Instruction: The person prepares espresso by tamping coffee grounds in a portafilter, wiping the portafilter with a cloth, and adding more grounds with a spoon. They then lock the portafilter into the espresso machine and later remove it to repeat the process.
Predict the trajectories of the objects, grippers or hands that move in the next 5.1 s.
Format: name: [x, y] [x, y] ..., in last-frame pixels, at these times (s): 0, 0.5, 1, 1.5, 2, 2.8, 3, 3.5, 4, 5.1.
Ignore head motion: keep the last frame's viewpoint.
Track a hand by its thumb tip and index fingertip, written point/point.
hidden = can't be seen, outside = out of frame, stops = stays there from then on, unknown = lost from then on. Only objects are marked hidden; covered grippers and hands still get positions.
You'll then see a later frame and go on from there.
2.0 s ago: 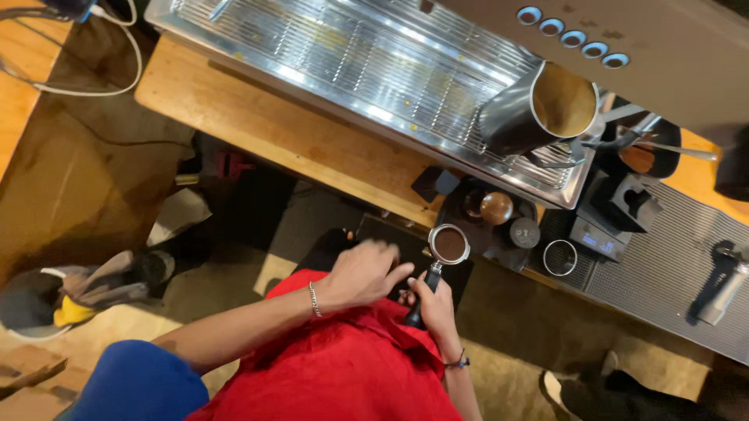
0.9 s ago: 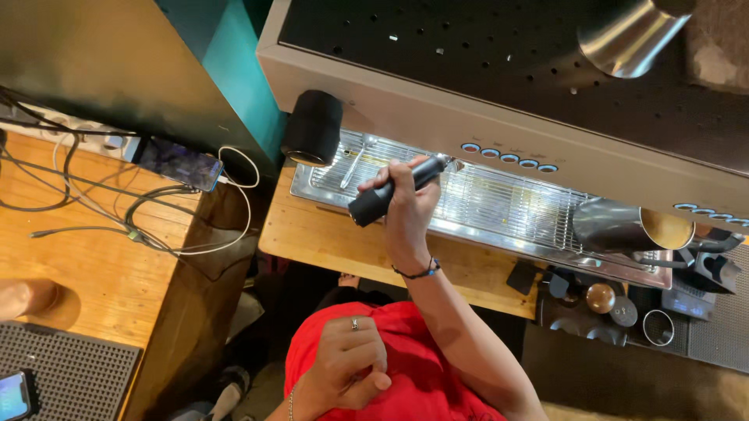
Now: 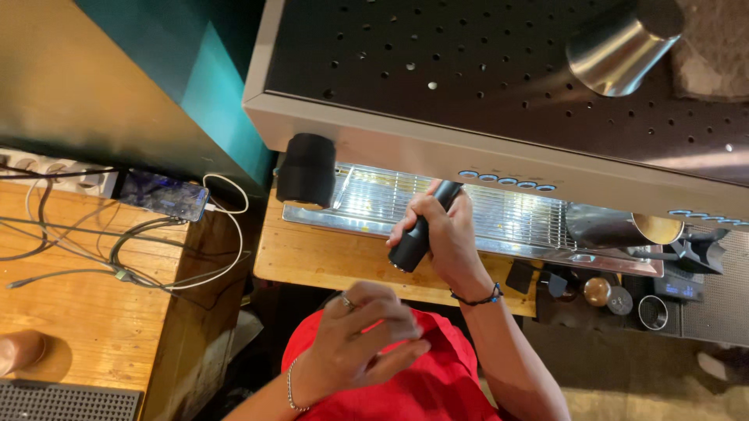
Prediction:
steel pitcher: [620, 228] [620, 228] [620, 228] [620, 231] [496, 211] [438, 208] stops
metal dosing ring: [653, 312] [653, 312] [653, 312] [653, 312] [653, 312] [653, 312] [653, 312] [666, 317] [717, 361] outside
left hand: [431, 341]/[411, 336] [491, 160]/[502, 133] [504, 178]/[508, 142] [492, 177]/[502, 142] [439, 156]/[499, 143] [589, 319]/[588, 310] [662, 368]/[678, 370] [675, 339]/[679, 336] [734, 382]/[719, 367] outside
right hand: [413, 202]/[427, 199] [436, 205]/[446, 207] [526, 236]/[551, 237] [602, 229]/[669, 234] [489, 222]/[537, 205] [525, 281]/[561, 260] [596, 324]/[604, 312] [723, 403]/[718, 394] [745, 358]/outside outside

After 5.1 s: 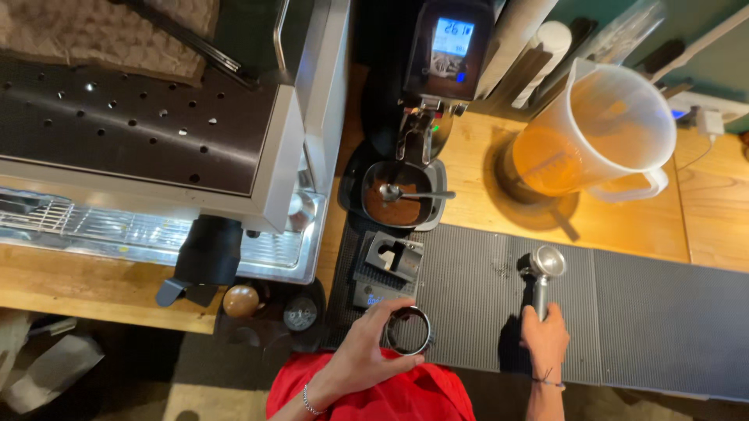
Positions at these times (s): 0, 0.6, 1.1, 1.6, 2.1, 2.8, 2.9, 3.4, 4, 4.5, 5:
metal dosing ring: [407, 331] [435, 294] [420, 262] [392, 252] [390, 249] [390, 249] [390, 249] [390, 249] [397, 240] [417, 153] [423, 127]
dark gray-handled portafilter: [542, 284] [454, 315] [442, 287] [418, 269] [417, 266] [417, 266] [417, 266] [417, 266] [418, 263] [415, 184] [412, 167]
left hand: [421, 358]/[413, 302] [450, 314]/[443, 269] [433, 296]/[406, 239] [374, 330]/[405, 306] [391, 332]/[409, 311] [375, 331]/[358, 345] [374, 330]/[357, 344] [375, 331]/[358, 344] [374, 334]/[360, 344] [375, 331]/[363, 339] [375, 327]/[355, 337]
right hand: [533, 311]/[534, 321] [462, 336]/[468, 324] [452, 311]/[454, 299] [432, 287]/[436, 275] [438, 279]/[441, 255] [441, 271]/[444, 250] [438, 272]/[443, 250] [430, 273]/[435, 250] [420, 284]/[429, 285] [408, 206]/[404, 217] [405, 176]/[403, 187]

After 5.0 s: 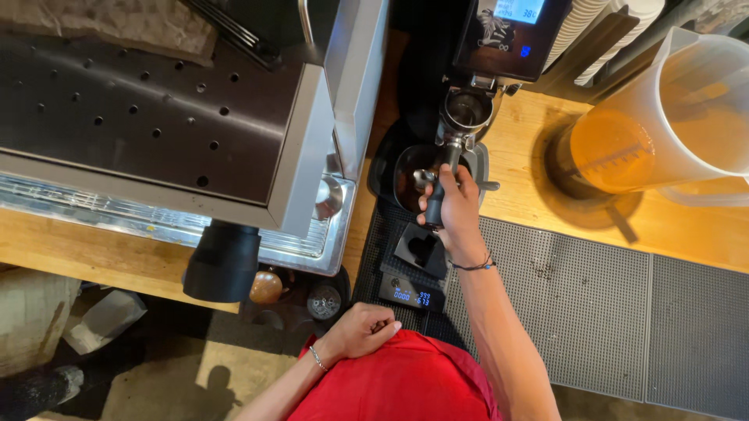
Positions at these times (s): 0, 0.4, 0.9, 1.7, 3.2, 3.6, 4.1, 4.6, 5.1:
left hand: [400, 324]/[378, 333] [399, 325]/[381, 334] [399, 326]/[381, 334] [411, 365]/[392, 346] [400, 339]/[394, 339] [400, 339]/[395, 338] [402, 360]/[389, 351] [272, 420]/[299, 390] [98, 396]/[111, 367]
right hand: [443, 164]/[440, 177] [440, 172]/[435, 179] [492, 284]/[508, 272] [419, 354]/[445, 312] [426, 344]/[449, 329] [438, 342]/[450, 329] [410, 358]/[426, 346] [276, 345]/[234, 351] [160, 302]/[153, 302]

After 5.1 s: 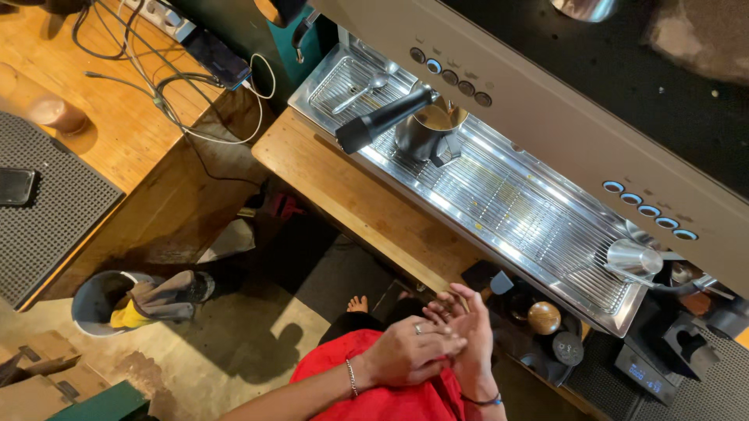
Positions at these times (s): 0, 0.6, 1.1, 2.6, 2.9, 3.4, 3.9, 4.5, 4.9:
left hand: [449, 366]/[462, 345] [364, 201]/[354, 208] [358, 199]/[349, 189] [351, 195]/[345, 190] [349, 194]/[343, 194] stops
right hand: [473, 296]/[453, 289] [404, 251]/[408, 247] [412, 239]/[417, 238] [412, 237]/[418, 236] [412, 239]/[418, 237] [410, 244]/[419, 244] [410, 242]/[418, 241] stops

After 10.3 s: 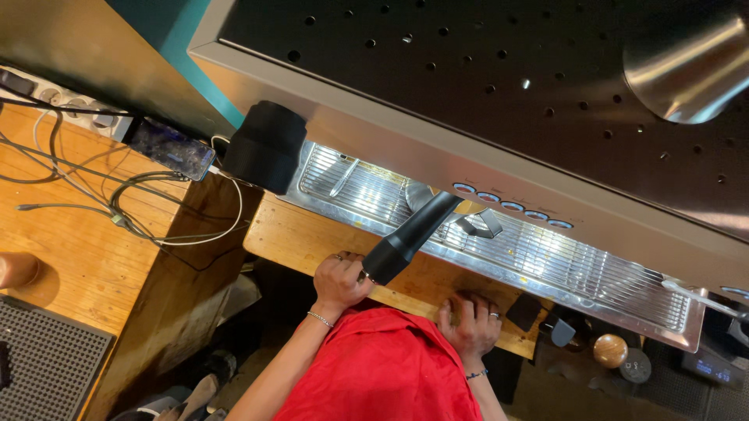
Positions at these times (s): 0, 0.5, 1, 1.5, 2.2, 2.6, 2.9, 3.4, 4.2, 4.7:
steel pitcher: [459, 212] [459, 212] [459, 212] [459, 212] [459, 212] [459, 212] [459, 212] [459, 212] [492, 218] [531, 234]
right hand: [451, 299]/[456, 296] [451, 300]/[455, 297] [450, 299]/[455, 298] [451, 299]/[454, 298] [451, 299]/[455, 298] [451, 300]/[455, 297] [451, 299]/[455, 299] [479, 298]/[485, 294] [533, 254]/[526, 247] [536, 289]/[540, 296]

